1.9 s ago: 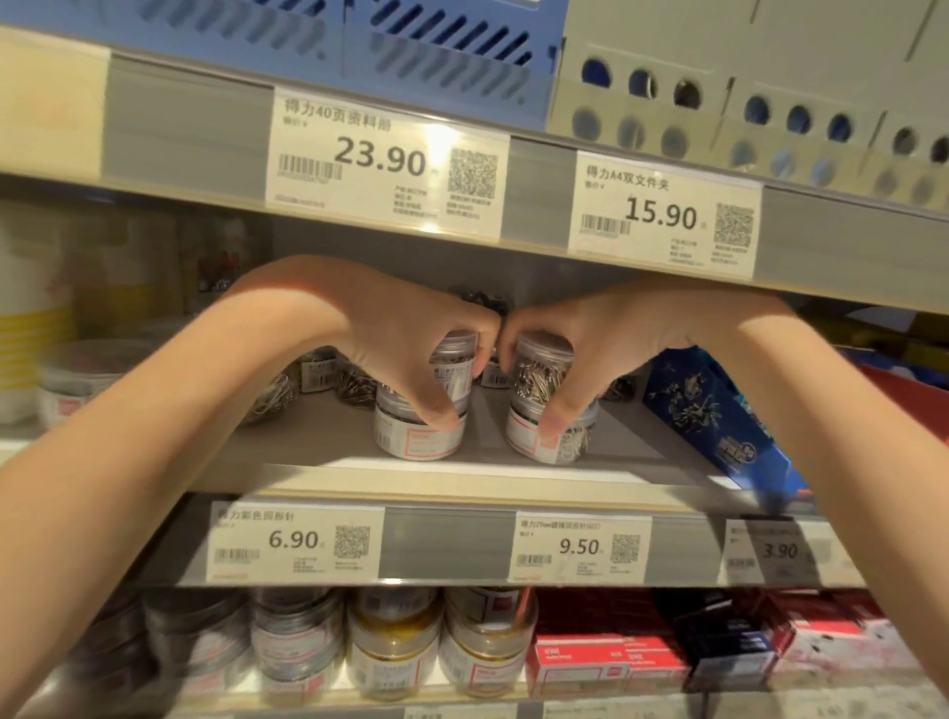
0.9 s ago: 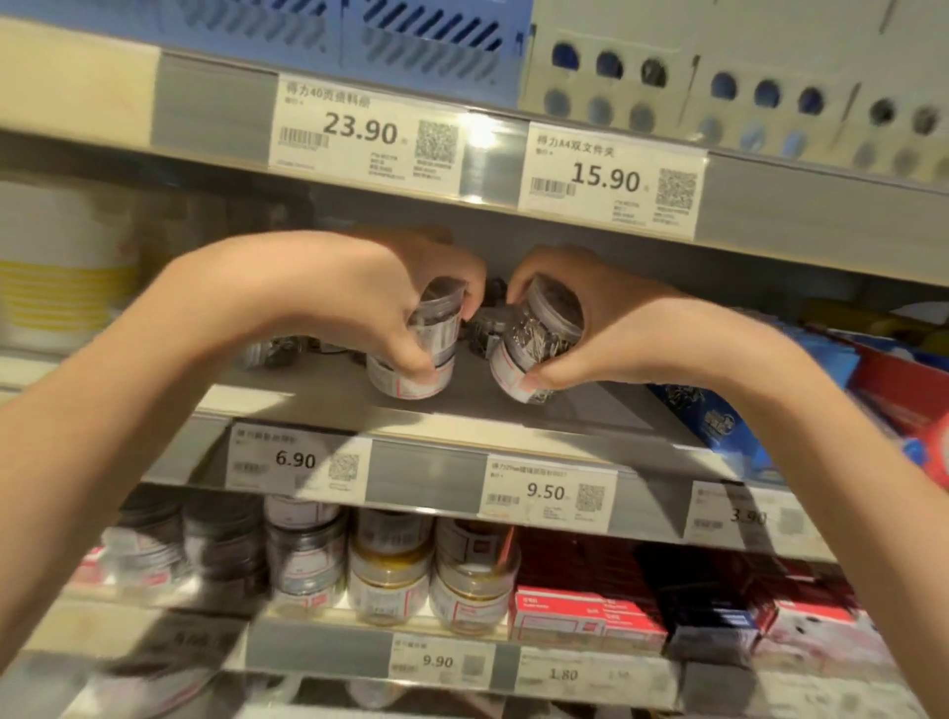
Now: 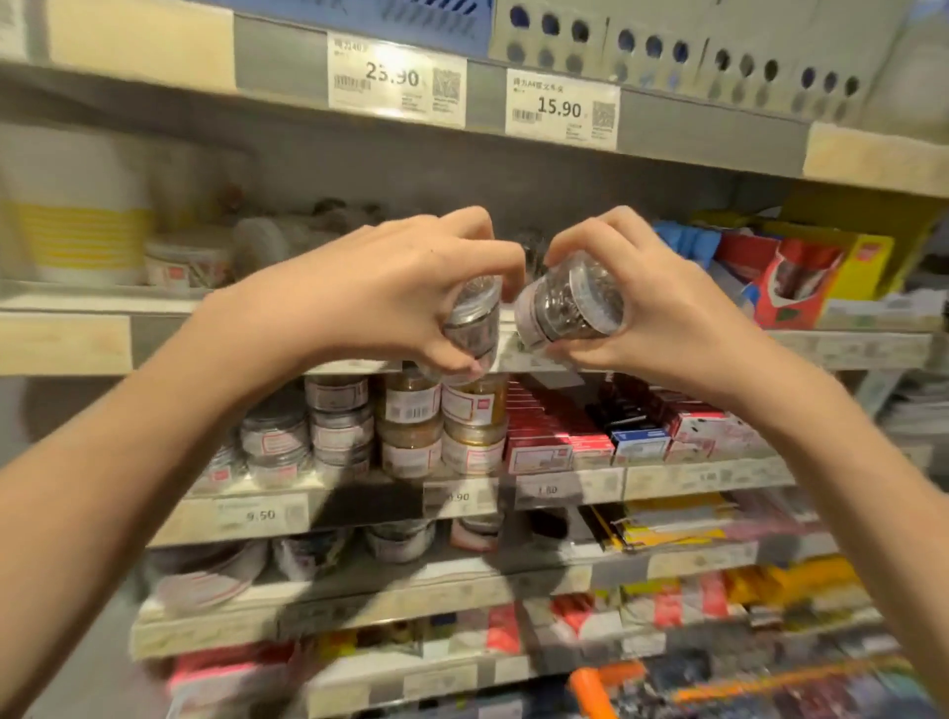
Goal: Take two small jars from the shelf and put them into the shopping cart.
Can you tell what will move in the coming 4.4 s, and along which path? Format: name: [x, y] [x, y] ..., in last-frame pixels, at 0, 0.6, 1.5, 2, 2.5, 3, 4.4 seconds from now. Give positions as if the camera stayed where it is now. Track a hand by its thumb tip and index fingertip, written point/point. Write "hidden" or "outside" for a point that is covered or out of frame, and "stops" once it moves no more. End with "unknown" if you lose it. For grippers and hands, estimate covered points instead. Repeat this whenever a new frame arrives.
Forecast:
stack of two small paper clip jars: [470, 320] [644, 551] outside outside outside outside hidden
stack of two small paper clip jars: [568, 305] [723, 551] outside outside outside outside hidden
left hand: [487, 378]/[516, 299] [657, 597]/[689, 539] outside outside outside outside outside/[819, 694]
right hand: [545, 349]/[543, 258] [704, 587]/[699, 506] outside outside outside outside outside

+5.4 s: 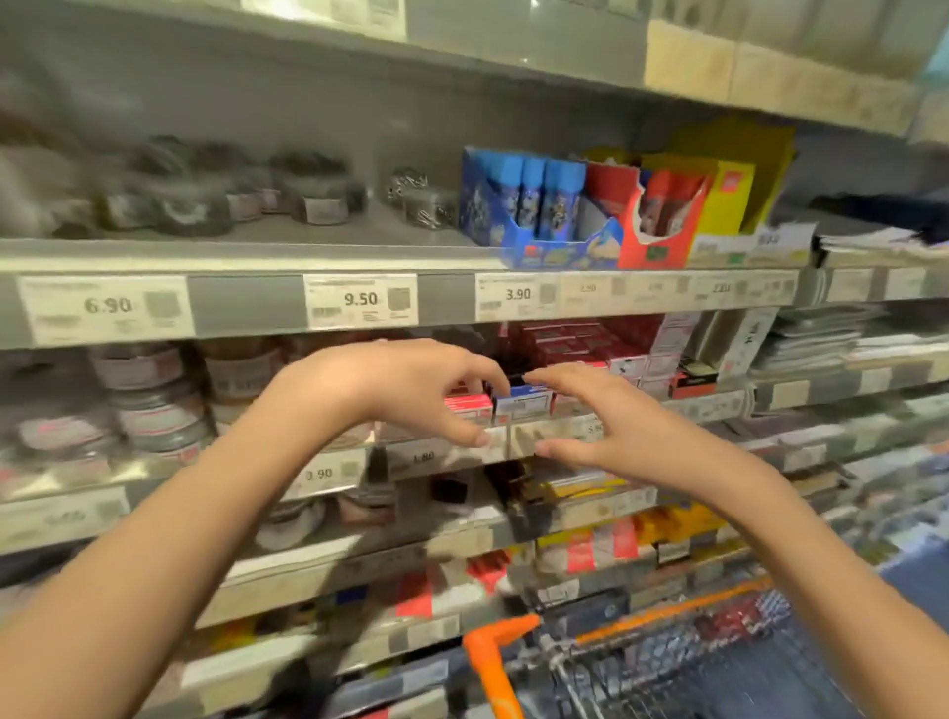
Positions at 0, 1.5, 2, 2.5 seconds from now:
small clear paper clip jar: hidden [171, 200] [183, 190] [202, 195]
small clear paper clip jar: hidden [302, 187] [313, 194] [321, 199]
left hand: [494, 441]/[519, 394] [218, 186]/[243, 163] [202, 216]/[231, 173] [224, 219]/[261, 182]
right hand: [528, 445]/[514, 368] [319, 208]/[305, 172] [326, 220]/[309, 163] [338, 218]/[313, 168]

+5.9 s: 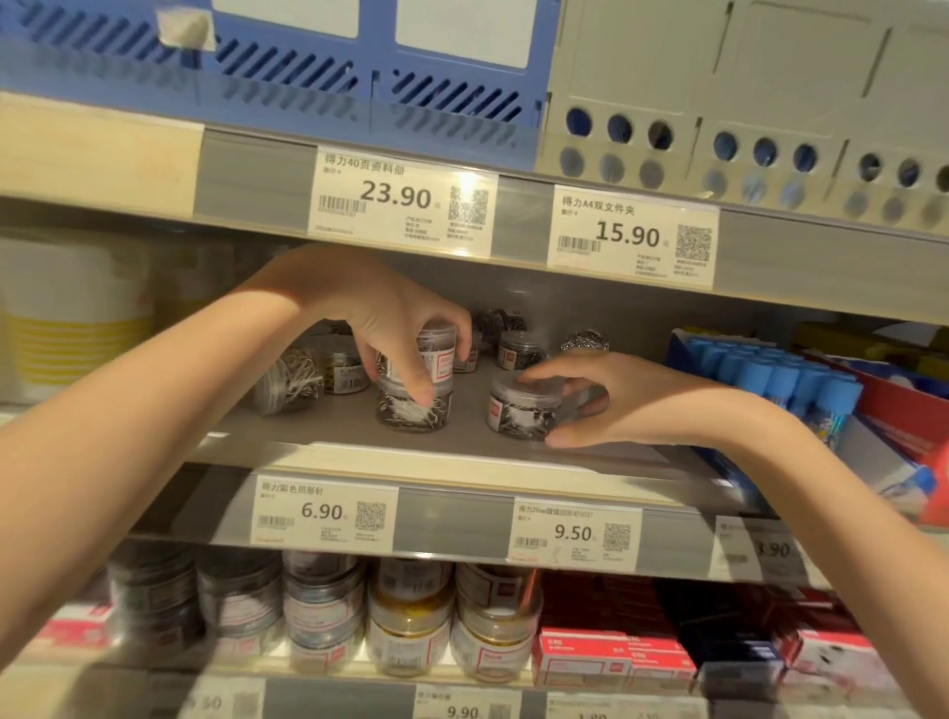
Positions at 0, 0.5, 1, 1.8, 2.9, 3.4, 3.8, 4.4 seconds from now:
small clear paper clip jar: [523, 406] [503, 410] stops
small clear paper clip jar: [520, 350] [520, 350] [521, 351] [540, 371] [570, 382] [531, 354] [503, 359] [491, 364]
right hand: [539, 438]/[506, 372] [547, 414]/[513, 361] [532, 380]/[513, 335] [567, 404]/[525, 353] [563, 407]/[523, 349] [528, 378]/[487, 321] [494, 398]/[454, 350] [490, 431]/[467, 376]

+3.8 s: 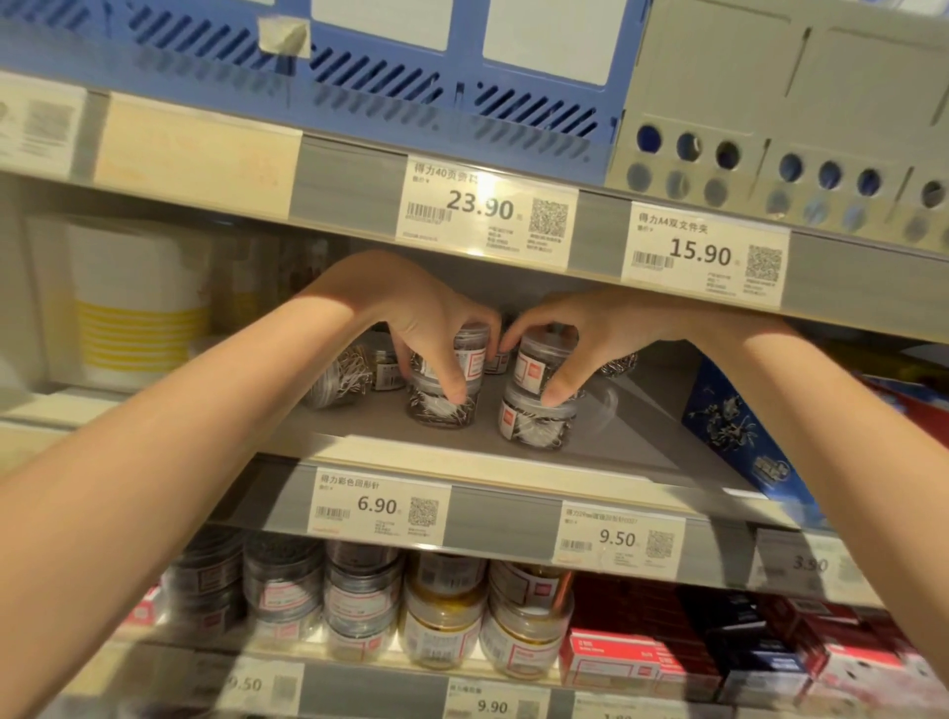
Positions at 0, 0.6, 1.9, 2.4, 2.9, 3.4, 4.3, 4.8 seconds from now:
small clear paper clip jar: [442, 402] [441, 400] [614, 470] outside outside outside outside outside
small clear paper clip jar: [455, 353] [454, 353] [594, 430] outside outside outside outside outside
small clear paper clip jar: [537, 418] [535, 419] [663, 447] outside outside outside outside outside
small clear paper clip jar: [547, 365] [536, 369] [775, 486] outside outside outside outside outside
left hand: [466, 387]/[492, 340] [458, 385]/[487, 343] [627, 515]/[641, 396] outside outside outside outside outside
right hand: [537, 402]/[498, 353] [533, 434]/[511, 379] [686, 522]/[721, 411] outside outside outside outside outside

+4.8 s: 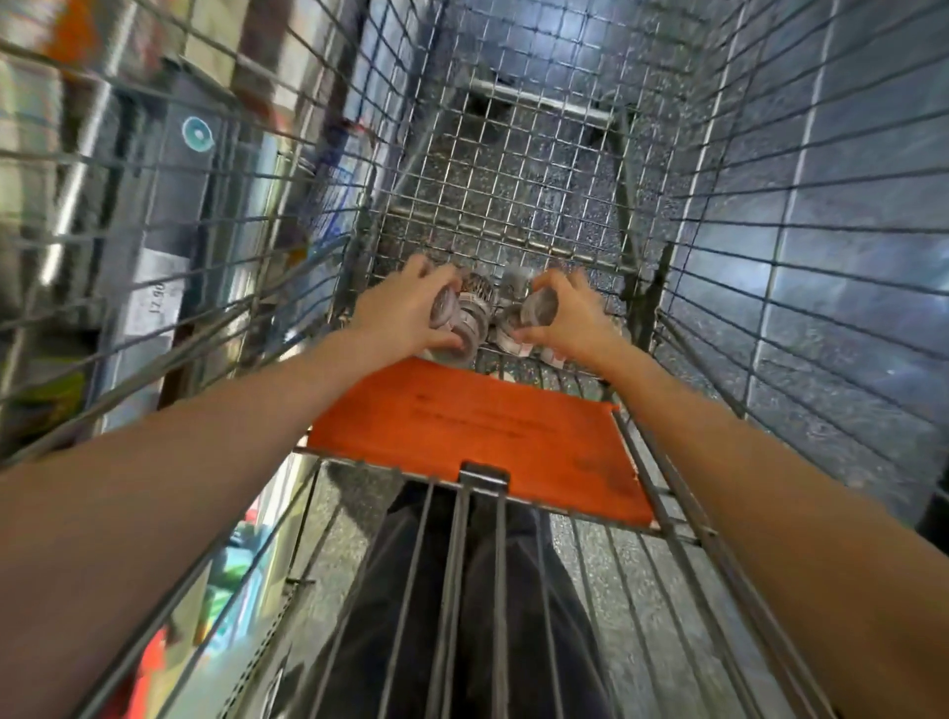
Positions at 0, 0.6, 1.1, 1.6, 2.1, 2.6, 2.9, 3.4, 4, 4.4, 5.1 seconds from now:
small clear paper clip jar: [443, 317] [438, 299] hidden hidden hidden hidden hidden hidden hidden hidden hidden
small clear paper clip jar: [442, 304] [439, 269] hidden hidden hidden hidden hidden hidden hidden hidden hidden
left hand: [464, 341]/[457, 284] [451, 333]/[463, 264] [451, 308]/[464, 218] [438, 319]/[448, 167] [231, 333]/[365, 130] unknown
right hand: [509, 335]/[529, 288] [503, 335]/[522, 270] [515, 328]/[535, 237] [533, 306]/[553, 165] [598, 413]/[558, 141] unknown

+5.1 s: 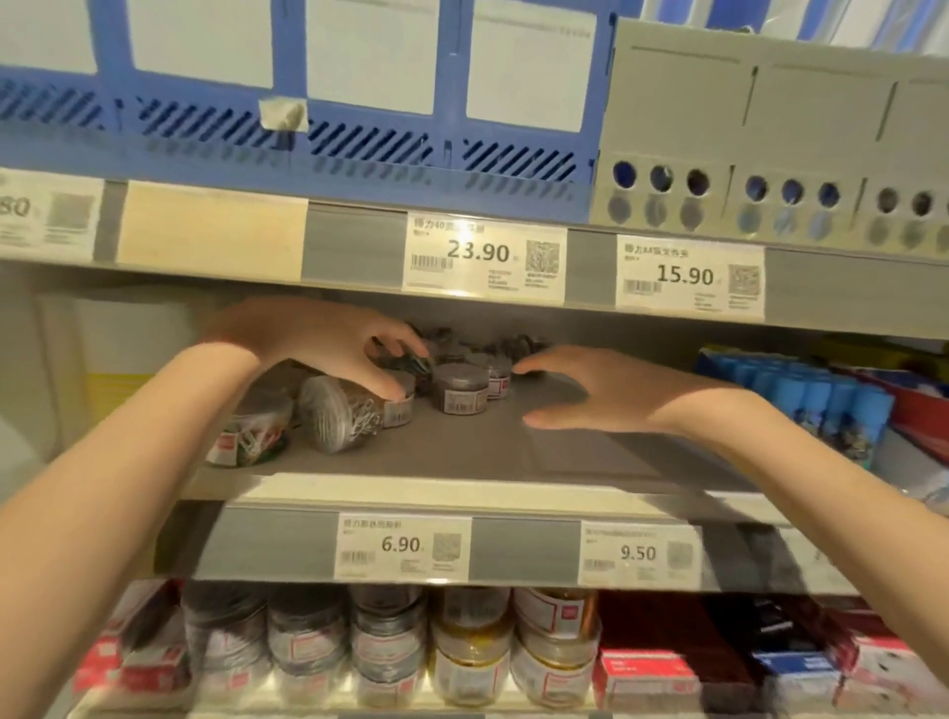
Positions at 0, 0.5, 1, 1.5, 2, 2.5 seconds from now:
small clear paper clip jar: [461, 388] [463, 387] [464, 392] [461, 405] stops
small clear paper clip jar: [492, 377] [492, 377] [495, 374] [509, 388] stops
left hand: [410, 399]/[439, 357] [457, 390]/[474, 355] [458, 404]/[475, 374] [447, 414]/[469, 400] [433, 409]/[461, 383] [399, 411]/[410, 371]
right hand: [522, 416]/[503, 363] [517, 395]/[503, 366] [508, 411]/[492, 357] [536, 410]/[507, 374] [522, 403]/[505, 359] [516, 403]/[498, 363]

